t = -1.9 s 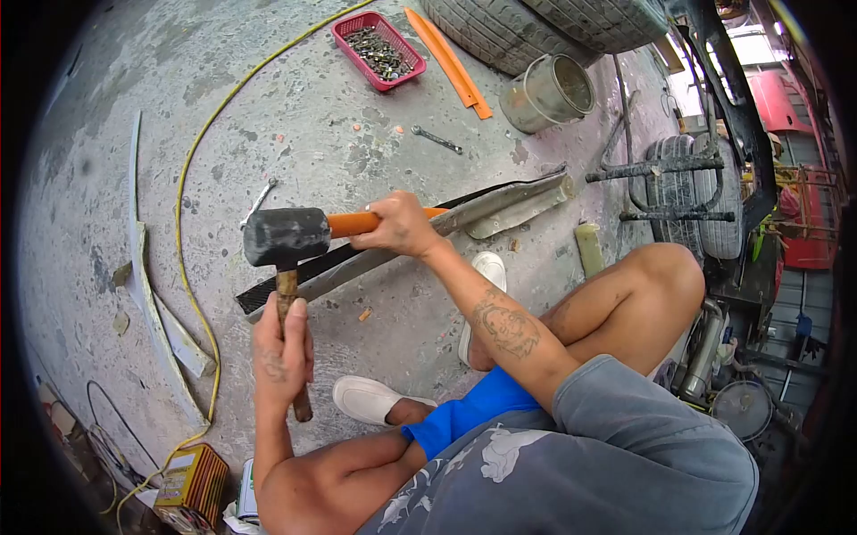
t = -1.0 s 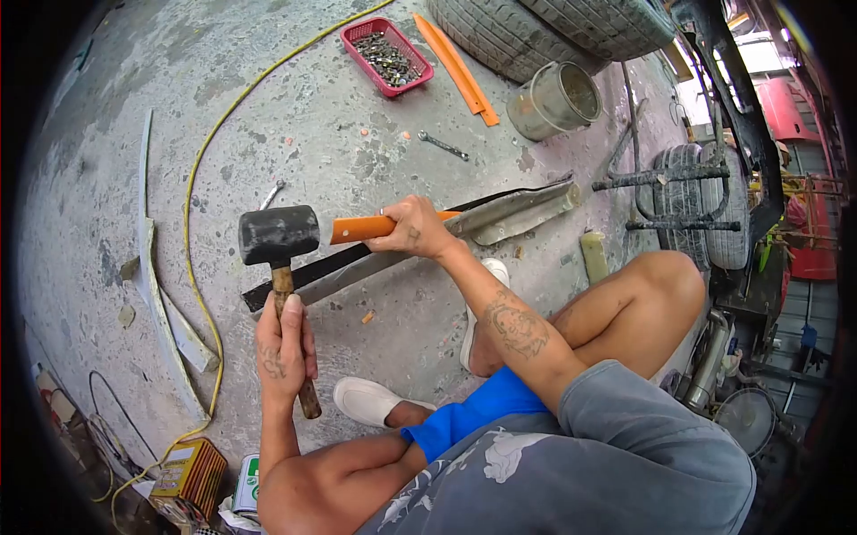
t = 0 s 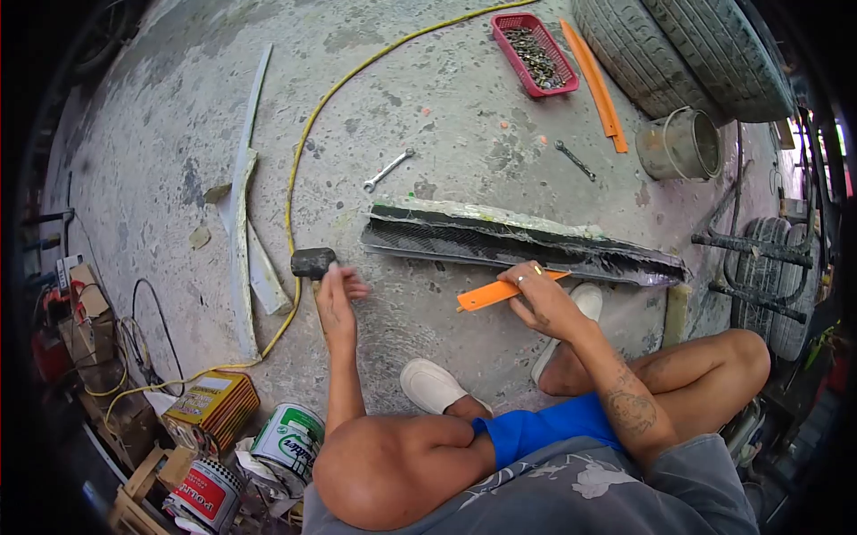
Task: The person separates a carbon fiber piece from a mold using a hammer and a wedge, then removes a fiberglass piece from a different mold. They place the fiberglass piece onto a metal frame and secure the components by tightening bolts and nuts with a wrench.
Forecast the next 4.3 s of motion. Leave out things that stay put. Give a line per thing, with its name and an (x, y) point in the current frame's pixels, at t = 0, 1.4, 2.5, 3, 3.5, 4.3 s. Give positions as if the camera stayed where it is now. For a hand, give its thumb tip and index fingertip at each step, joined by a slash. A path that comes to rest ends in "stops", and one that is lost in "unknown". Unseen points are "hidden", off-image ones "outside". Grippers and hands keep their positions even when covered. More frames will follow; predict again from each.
black rubber mallet with wooden handle: (316, 273) (310, 285) (667, 93) (356, 289) (454, 276) (454, 276)
orange plastic wedge: (506, 289) (549, 207) stops
long black carbon fiber piece: (522, 247) (514, 247) (564, 224) (564, 224) (614, 243) (634, 229)
large gray fiberglass mold: (516, 223) (490, 207) (583, 154) (556, 174) (604, 175) (604, 175)
left hand: (344, 267)/(344, 266) (325, 302)/(317, 305) (518, 187)/(517, 208) (355, 311)/(345, 320) (548, 294)/(542, 244) (516, 253)/(539, 227)
right hand: (515, 297)/(509, 277) (500, 204)/(504, 206) (563, 139)/(560, 127) (515, 132)/(512, 119) (662, 212)/(662, 224) (693, 224)/(680, 200)

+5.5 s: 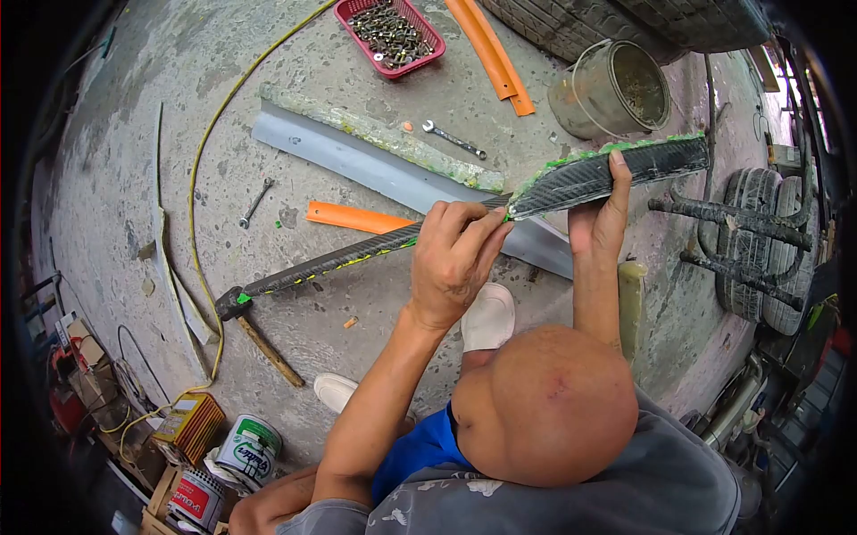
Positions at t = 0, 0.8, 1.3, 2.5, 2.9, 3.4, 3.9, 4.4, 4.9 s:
long black carbon fiber piece: (489, 211) (496, 209) (486, 208) (484, 207) (469, 211) (455, 222) (443, 225) (436, 229) (428, 229)
left hand: (503, 226)/(503, 208) (502, 225)/(500, 211) (467, 220)/(462, 210) (474, 230)/(473, 218) (341, 208)/(335, 202) (319, 215)/(322, 212) (289, 217)/(297, 212) (239, 229)/(246, 222) (211, 243)/(222, 254)
right hand: (617, 153)/(608, 148) (617, 154)/(609, 150) (618, 148)/(607, 143) (614, 147)/(607, 141) (614, 144)/(606, 141) (624, 152)/(604, 135) (625, 156)/(601, 131) (611, 157)/(600, 151) (609, 157)/(596, 150)

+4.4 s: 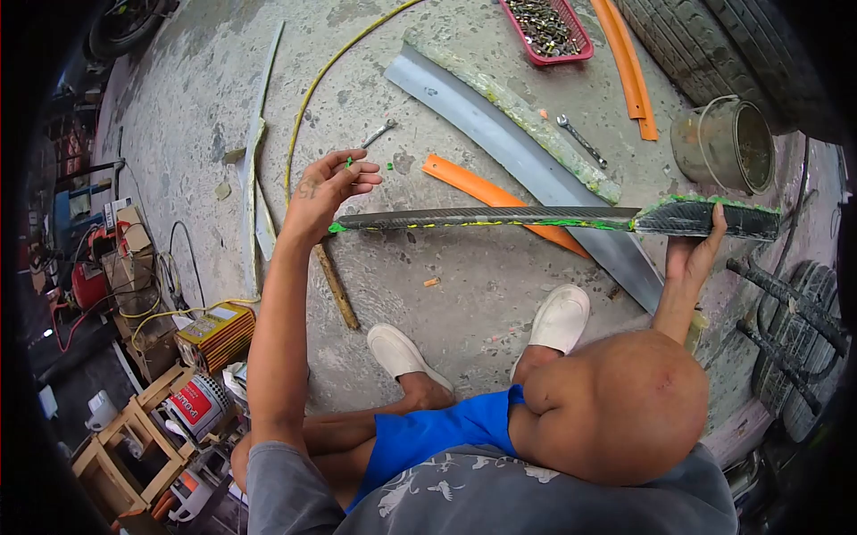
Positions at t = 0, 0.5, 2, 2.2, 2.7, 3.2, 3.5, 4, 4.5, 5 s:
long black carbon fiber piece: (556, 218) (553, 214) (545, 221) (545, 222) (546, 220) (547, 224) (548, 226) (544, 224) (527, 210) (534, 211)
left hand: (363, 155)/(368, 152) (324, 161)/(330, 175) (339, 234)/(330, 225) (339, 238)/(331, 230) (338, 237)/(333, 228) (339, 238)/(337, 230) (342, 240)/(340, 229) (334, 236)/(331, 227) (321, 214)/(324, 202) (335, 222)/(339, 210)
right hand: (720, 206)/(711, 197) (717, 205)/(706, 195) (718, 213)/(701, 202) (718, 214)/(702, 201) (719, 215)/(703, 201) (719, 220)/(703, 206) (720, 221)/(704, 207) (710, 216)/(696, 205) (693, 212)/(683, 203) (694, 206)/(686, 198)

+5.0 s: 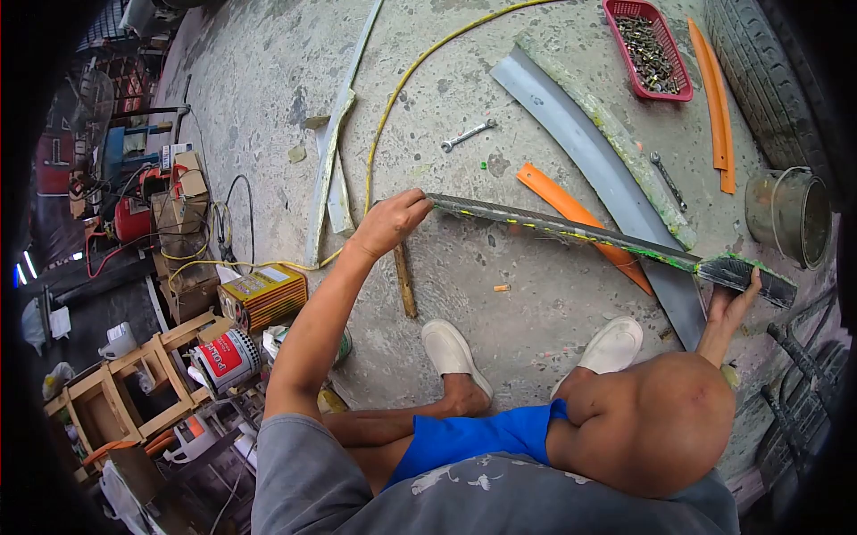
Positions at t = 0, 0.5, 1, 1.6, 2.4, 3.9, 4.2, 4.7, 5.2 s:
long black carbon fiber piece: (605, 237) (607, 238) (609, 217) (618, 217) (618, 217) (602, 210) (597, 161) (715, 87) (713, 122)
left hand: (423, 211)/(429, 200) (422, 200)/(419, 199) (397, 167)/(394, 163) (616, 269)/(620, 260) (387, 170)/(388, 175) (427, 193)/(421, 128) (443, 181)/(435, 176) (294, 204)/(288, 203) (332, 219)/(306, 204)
right hand: (755, 267)/(749, 257) (756, 268)/(748, 258) (745, 263)/(741, 256) (637, 279)/(620, 273) (679, 262)/(666, 257) (648, 248)/(638, 231) (642, 202)/(629, 196) (726, 112)/(710, 100) (655, 167)/(662, 142)

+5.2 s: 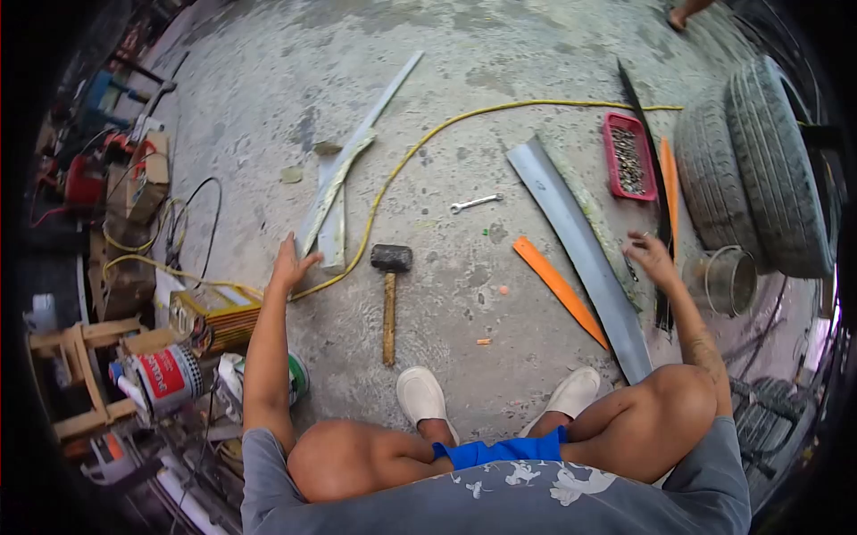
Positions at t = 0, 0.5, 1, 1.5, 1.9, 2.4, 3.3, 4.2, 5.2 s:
large gray fiberglass mold: (592, 250) (595, 262) (538, 281) (536, 290) stops
long tapered beige fiberglass strip: (351, 150) (352, 155) (484, 154) (585, 295) (560, 319) (605, 217) (530, 247) (524, 273) (535, 266)
left hand: (322, 251)/(293, 229) (321, 260)/(295, 250) (343, 263)/(336, 231) (447, 310)/(454, 271) (453, 290)/(434, 280) (523, 359)/(519, 349) (502, 250)/(531, 214) (473, 219)/(498, 175) (450, 213)/(467, 198)
right hand: (625, 248)/(630, 230) (617, 298)/(628, 273) (559, 282)/(561, 257) (632, 314)/(618, 289) (629, 333)/(614, 326) (770, 178)/(739, 149) (619, 244)/(619, 233) (634, 336)/(637, 303) (633, 336)/(639, 301)

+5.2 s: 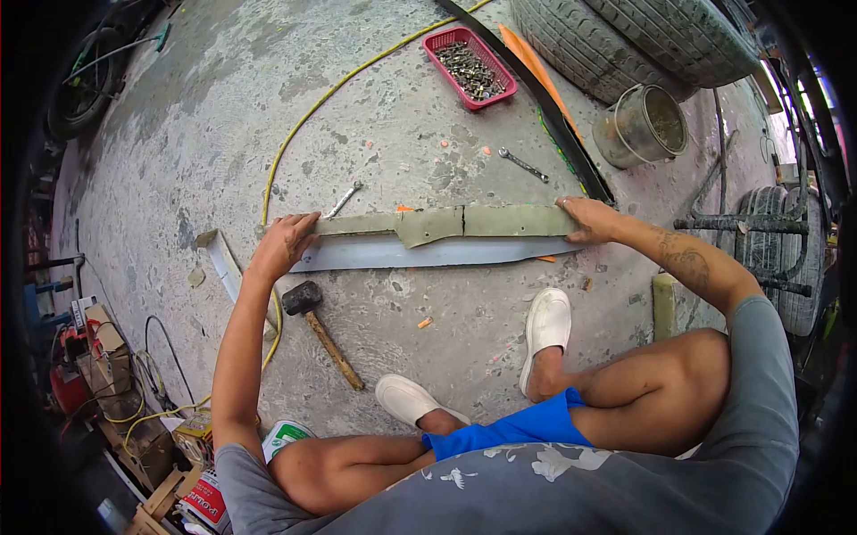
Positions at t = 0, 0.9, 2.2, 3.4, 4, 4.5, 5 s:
large gray fiberglass mold: (428, 253) (428, 253) (428, 253) (428, 253) (421, 281) (450, 280) (440, 283)
long tapered beige fiberglass strip: (431, 225) (450, 141) (423, 232) (419, 225) (413, 254) (454, 251) (437, 258)
left hand: (312, 234)/(318, 211) (314, 259)/(307, 258) (369, 250)/(383, 198) (376, 245)/(379, 204) (393, 271)/(399, 235) (438, 267)/(447, 230) (423, 272)/(431, 232)
right hand: (571, 235)/(557, 197) (580, 76)/(548, 50) (460, 255)/(440, 220) (497, 235)/(465, 190) (509, 269)/(484, 228) (549, 277)/(528, 229) (534, 280)/(517, 230)

